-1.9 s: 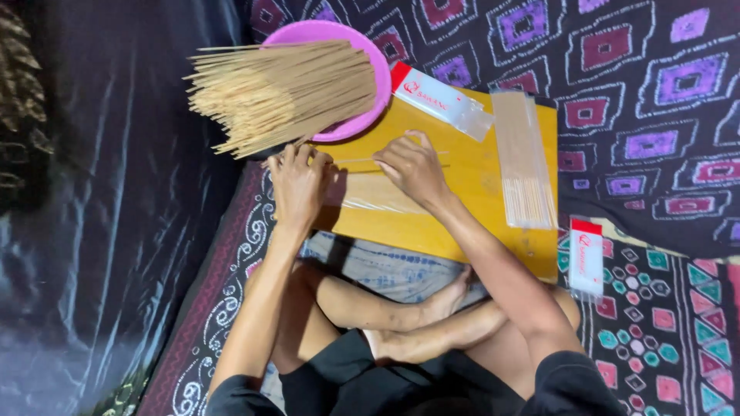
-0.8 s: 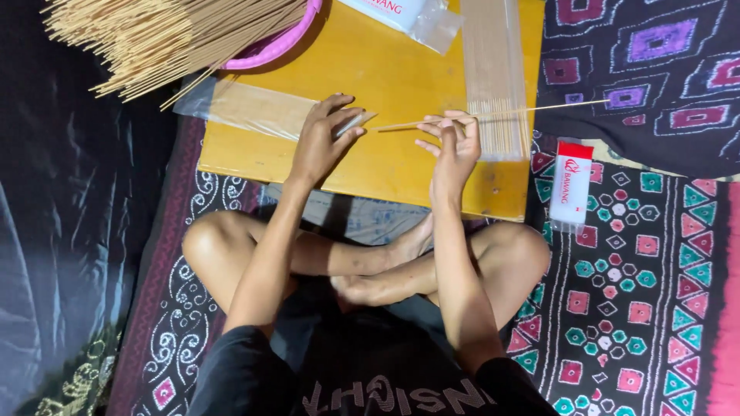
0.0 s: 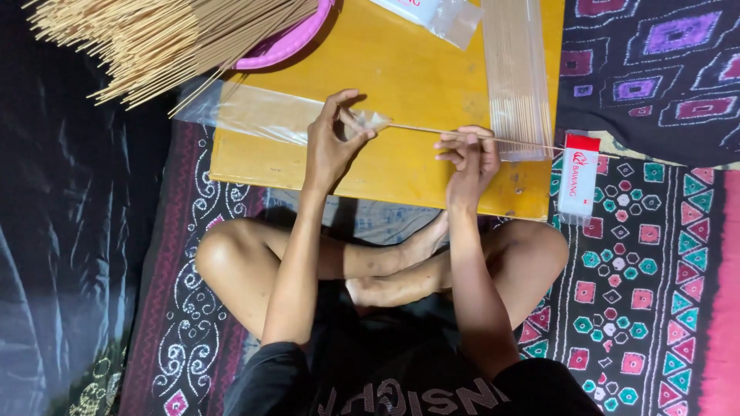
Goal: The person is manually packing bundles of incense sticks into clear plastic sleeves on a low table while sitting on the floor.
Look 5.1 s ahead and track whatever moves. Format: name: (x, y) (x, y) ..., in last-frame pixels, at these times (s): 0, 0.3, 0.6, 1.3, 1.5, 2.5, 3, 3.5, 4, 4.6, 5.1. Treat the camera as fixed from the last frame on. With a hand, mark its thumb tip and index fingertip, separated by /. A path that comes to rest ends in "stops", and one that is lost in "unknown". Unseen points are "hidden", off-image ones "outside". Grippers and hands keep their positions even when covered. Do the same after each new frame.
clear plastic sleeve: (281, 116) (280, 116) (299, 115) (302, 118) (282, 117) (280, 110) (296, 112) (287, 114) (286, 110) (283, 117) (285, 101)
thin tan incense stick: (499, 140) (499, 138) (512, 137) (517, 96) (505, 82) (499, 100) (475, 108) (398, 127) (379, 126) (310, 118) (317, 114)
left hand: (375, 134)/(360, 91) (376, 138)/(362, 94) (389, 137)/(385, 104) (370, 121)/(377, 85) (359, 115)/(376, 75) (386, 107)/(397, 89) (366, 135)/(361, 106) (357, 134)/(353, 109) (356, 135)/(352, 111) (350, 137)/(344, 110) (340, 146)/(339, 102)
right hand: (476, 134)/(465, 131) (476, 133)/(464, 129) (476, 131)/(465, 124) (479, 99)/(467, 95) (462, 90)/(453, 85) (456, 105)/(448, 98) (478, 111)/(459, 105) (515, 119)/(503, 120) (491, 147)/(495, 138) (402, 138)/(400, 134) (418, 111)/(414, 102)

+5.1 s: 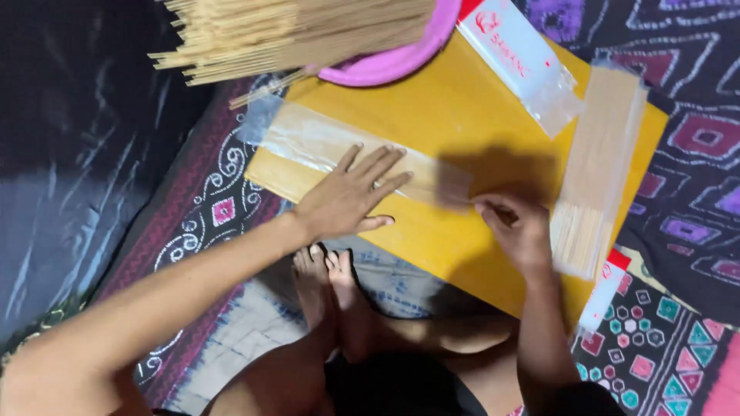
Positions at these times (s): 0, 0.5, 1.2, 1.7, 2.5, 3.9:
clear plastic sleeve: (353, 154) (383, 175) (365, 133) (359, 135) (365, 137) (351, 149)
thin tan incense stick: (376, 170) (394, 179) hidden hidden hidden hidden
left hand: (392, 222)/(406, 175) (407, 217)/(412, 173) (395, 200)/(396, 149) (395, 207)/(393, 170) (396, 201)/(379, 177) (289, 48)/(288, 44)
right hand: (479, 210)/(479, 200) (481, 197)/(483, 187) (467, 228)/(478, 202) (435, 217)/(441, 196) (420, 191)/(418, 193) (388, 31)/(383, 25)

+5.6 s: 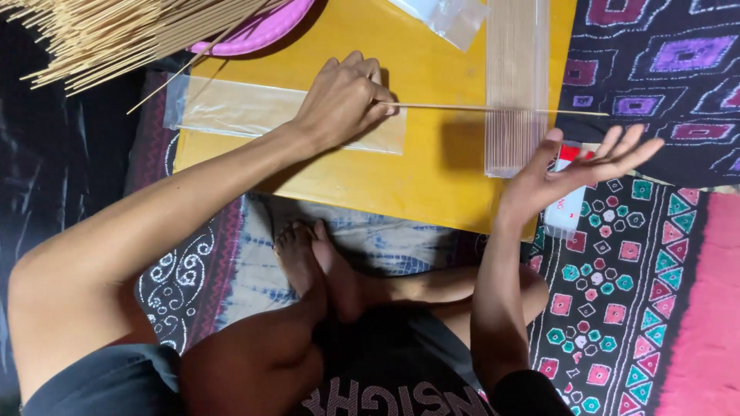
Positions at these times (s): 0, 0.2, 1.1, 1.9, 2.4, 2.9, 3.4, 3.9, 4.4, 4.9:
thin tan incense stick: (493, 109) (491, 112) (485, 122) (506, 129) (494, 127) (494, 128) (464, 137) (363, 142) (341, 145) (343, 145)
left hand: (390, 107)/(391, 105) (394, 108)/(395, 105) (379, 122)/(383, 96) (377, 115)/(386, 91) (374, 112)/(387, 92) (381, 121)/(390, 108) (305, 128)/(302, 102) (290, 148)/(272, 107) (273, 139)/(273, 122) (275, 135)/(269, 128)
right hand: (558, 127)/(641, 141) (454, 123)/(461, 102) (472, 127)/(467, 114) (472, 133)/(470, 123) (466, 132)/(465, 122) (447, 135)/(439, 127) (476, 150)/(476, 135) (432, 153)/(429, 144) (425, 154)/(422, 151) (449, 156)/(451, 153)

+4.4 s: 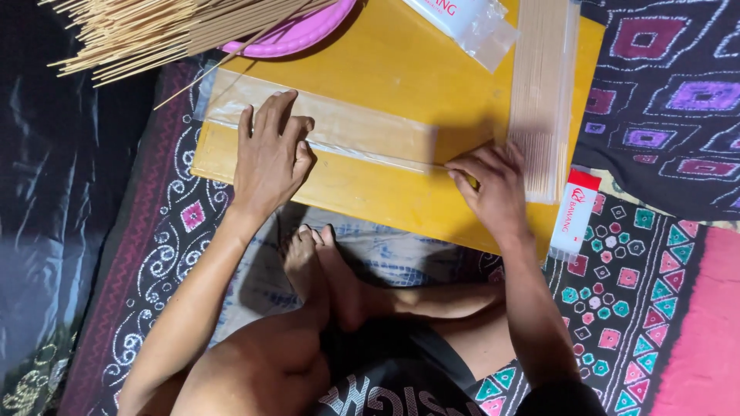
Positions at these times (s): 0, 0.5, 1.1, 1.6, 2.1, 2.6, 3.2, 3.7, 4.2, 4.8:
thin tan incense stick: (370, 156) (372, 156) (364, 153) (339, 151) (338, 153) (338, 150) (324, 149) hidden hidden hidden
left hand: (305, 144)/(306, 128) (307, 141)/(302, 133) (307, 140)/(299, 135) (306, 141)/(298, 138) (307, 142)/(299, 139) (307, 142)/(298, 139) (306, 142)/(298, 138) (304, 140)/(297, 137) (301, 131)/(280, 125) (229, 36)/(215, 21)
right hand: (452, 173)/(450, 171) (475, 178)/(478, 176) (469, 180)/(473, 179) (460, 181)/(462, 162) (456, 207)/(474, 170) (458, 212)/(476, 174) (443, 206)/(457, 169) (425, 190)/(438, 158) (347, 194)/(358, 139) (316, 51)/(306, 38)

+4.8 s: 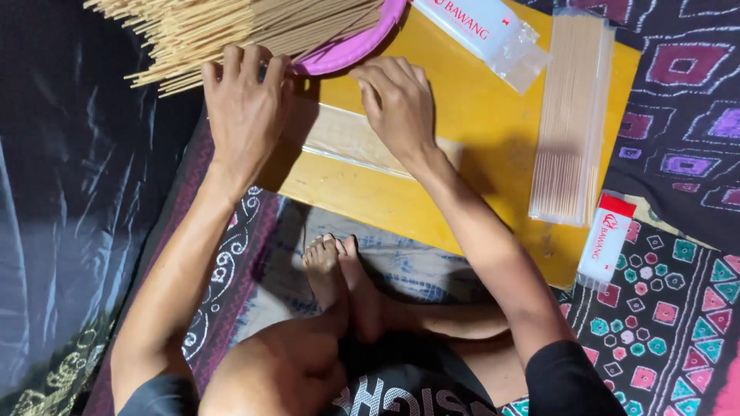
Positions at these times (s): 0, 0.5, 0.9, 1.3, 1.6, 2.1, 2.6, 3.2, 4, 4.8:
clear plastic sleeve: (345, 136) (345, 136) (345, 136) (345, 136) (345, 136) (345, 136) (363, 134) (358, 134) (370, 139) (370, 140)
thin tan incense stick: hidden hidden hidden (614, 73) (642, 179) (582, 180) (576, 195) (574, 200) (578, 193) (578, 194)
left hand: (287, 73)/(277, 59) (286, 72)/(280, 62) (295, 12)/(285, 6) (497, 49)/(541, 3) (511, 162)/(514, 158) (486, 164)/(488, 165) (489, 182)/(501, 145) (474, 173)/(482, 150) (480, 164)/(492, 153) (476, 154)/(494, 152)
right hand: (364, 88)/(356, 77) (336, 41)/(340, 45) (379, 7)/(376, 1) (575, 97)/(584, 90) (564, 168)/(561, 158) (546, 190)/(578, 169) (562, 191)/(565, 183) (552, 190)/(553, 182) stops

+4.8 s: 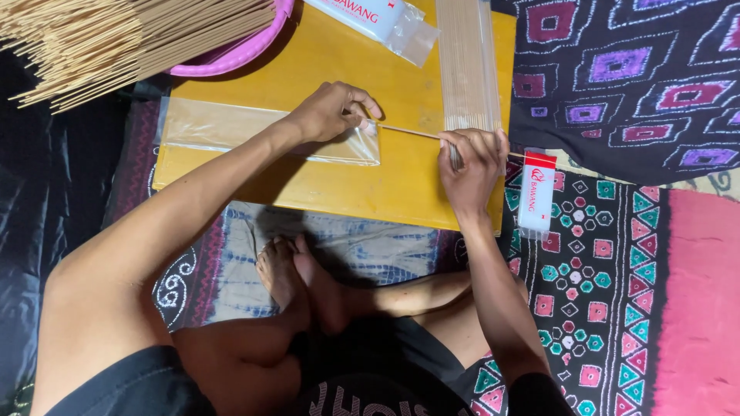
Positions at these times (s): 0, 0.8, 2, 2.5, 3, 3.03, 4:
thin tan incense stick: (462, 142) (449, 149) (335, 162) (315, 162) (296, 164) (297, 163) (316, 162)
left hand: (360, 123)/(378, 117) (367, 126)/(381, 120) (302, 171)/(297, 153) (297, 165)/(296, 156) (297, 165)/(292, 157) (297, 165)/(292, 156) (264, 161)/(246, 152)
right hand: (445, 143)/(439, 135) (408, 153)/(401, 150) (403, 167)/(400, 162) (403, 167)/(401, 163) (388, 166)/(388, 163) (392, 167)/(392, 163) (417, 203)/(427, 165)

